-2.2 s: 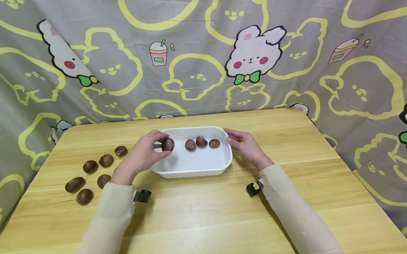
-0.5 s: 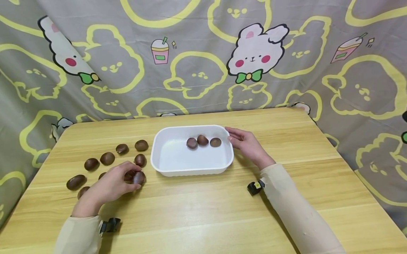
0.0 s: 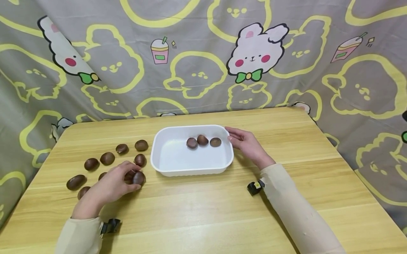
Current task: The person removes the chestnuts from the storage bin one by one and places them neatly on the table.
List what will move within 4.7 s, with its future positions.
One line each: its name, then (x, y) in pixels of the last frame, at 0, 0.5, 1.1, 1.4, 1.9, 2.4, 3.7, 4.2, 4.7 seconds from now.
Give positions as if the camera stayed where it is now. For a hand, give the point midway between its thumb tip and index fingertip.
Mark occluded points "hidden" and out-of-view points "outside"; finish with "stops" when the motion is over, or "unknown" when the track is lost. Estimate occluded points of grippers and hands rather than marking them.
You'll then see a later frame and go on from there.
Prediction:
dark brown chestnut: (192, 143) (192, 143) (192, 143) (192, 143) (193, 146) (192, 146) (162, 143) (138, 157) (119, 176)
left hand: (140, 178) (146, 154) (190, 142) (195, 143) (194, 147) (194, 147) (163, 144) (140, 158) (120, 177)

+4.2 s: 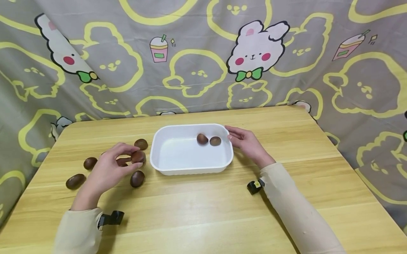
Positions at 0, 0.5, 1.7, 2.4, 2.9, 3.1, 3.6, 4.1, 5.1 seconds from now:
dark brown chestnut: (137, 157) (118, 175) (118, 189) stops
dark brown chestnut: (202, 139) (202, 139) (202, 139) (202, 139) (202, 139) (202, 139) (202, 140) (202, 144) (185, 140)
left hand: (140, 158) (119, 176) (121, 190) (140, 144) (191, 139) (198, 141) (204, 142) (204, 147) (189, 142)

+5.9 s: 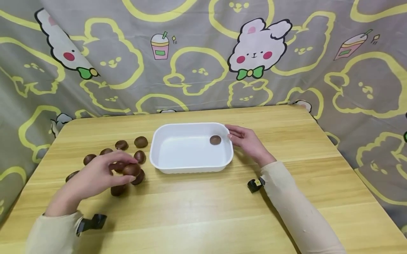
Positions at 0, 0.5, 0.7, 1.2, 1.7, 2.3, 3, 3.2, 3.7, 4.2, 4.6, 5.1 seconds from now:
dark brown chestnut: (132, 170) (96, 192) (94, 199) (98, 202) (96, 203) (96, 203) (96, 203) (96, 203) (96, 203) (96, 203) hidden hidden
flat brown chestnut: (215, 140) (215, 140) (215, 140) (215, 140) (215, 140) (215, 140) (215, 140) (215, 140) (217, 141) (216, 145) (209, 132) (173, 134)
left hand: (134, 171) (100, 193) (98, 200) (100, 204) (98, 196) (139, 134) (215, 132) (217, 136) (214, 142) (216, 146) (209, 134) (173, 137)

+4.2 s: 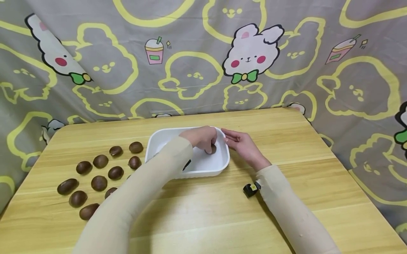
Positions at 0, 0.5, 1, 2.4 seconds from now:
flat brown chestnut: (212, 149) (205, 136) (168, 138) (126, 208)
left hand: (212, 150) (205, 138) (169, 141) (125, 211)

